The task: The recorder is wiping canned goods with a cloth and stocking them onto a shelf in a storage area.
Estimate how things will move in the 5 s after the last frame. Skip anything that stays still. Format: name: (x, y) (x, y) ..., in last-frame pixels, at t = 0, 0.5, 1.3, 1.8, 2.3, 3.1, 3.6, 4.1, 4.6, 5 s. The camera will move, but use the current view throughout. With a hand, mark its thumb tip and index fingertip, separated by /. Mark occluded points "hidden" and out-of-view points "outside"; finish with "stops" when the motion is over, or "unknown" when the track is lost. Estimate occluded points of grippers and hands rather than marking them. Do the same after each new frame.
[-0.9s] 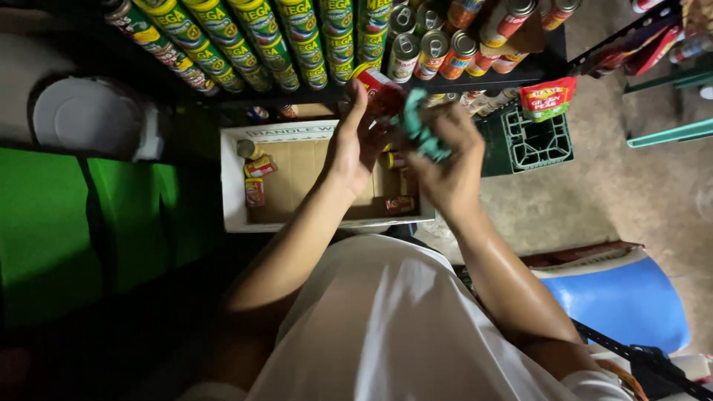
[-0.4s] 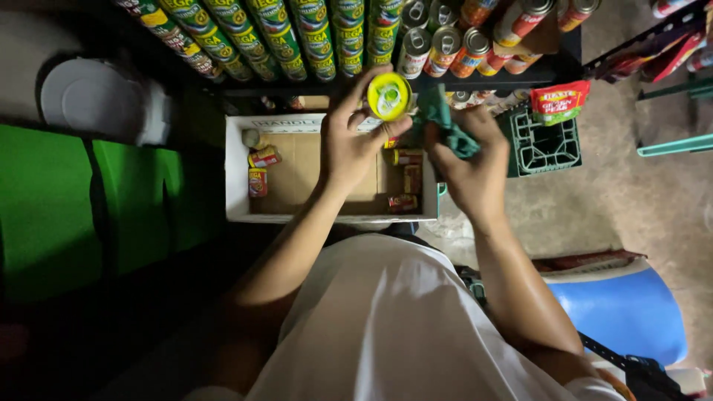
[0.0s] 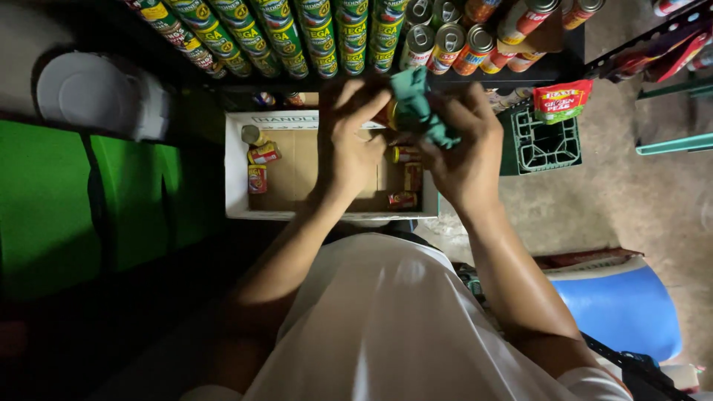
red sardine can with yellow top: (387, 113) (389, 115) (370, 110) (381, 101) outside outside hidden hidden hidden hidden
teal cloth: (419, 108) (412, 132) (411, 126) (365, 216) (365, 216) (365, 216) (365, 216) (365, 216) (365, 216) (331, 90)
red sardine can with yellow top: (412, 176) (412, 176) (412, 176) (412, 176) (412, 176) (412, 176) (383, 177) (366, 177) (354, 177) (323, 188)
left hand: (389, 130)/(393, 89) (400, 122)/(405, 84) (395, 127)/(356, 82) (407, 122)/(363, 78) outside outside (352, 132)/(342, 115) (382, 205)/(379, 192) (376, 166)/(365, 174) (329, 170)/(327, 181)
right hand: (418, 136)/(423, 112) (403, 164)/(411, 136) (396, 144)/(417, 122) (382, 150)/(399, 102) outside outside (451, 140)/(452, 121) (396, 194)/(417, 184) (363, 188)/(367, 170) (384, 169)/(384, 161)

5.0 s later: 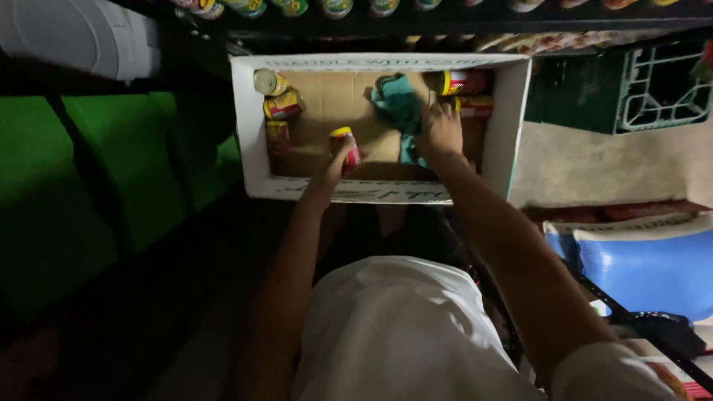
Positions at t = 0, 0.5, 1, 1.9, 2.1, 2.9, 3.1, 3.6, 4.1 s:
teal cloth: (400, 111) (459, 266) outside outside outside outside outside outside outside
red sardine can with yellow top: (345, 148) (379, 128) (437, 140) (444, 150) (445, 149) (447, 148) (464, 112) (444, 163) (455, 130)
left hand: (356, 132)/(351, 139) (371, 110)/(388, 114) (437, 114)/(462, 127) (439, 103)/(466, 100) (441, 96)/(469, 106) (431, 85)/(456, 98) (432, 80)/(461, 121) (452, 89)/(476, 122) (446, 82)/(471, 82)
right hand: (424, 129)/(424, 118) (394, 201)/(398, 174) (501, 159)/(563, 128) (477, 173)/(521, 180) (441, 186)/(474, 179) (466, 160)/(507, 167) (436, 188)/(476, 185) (467, 165)/(512, 168) (503, 131)/(539, 109)

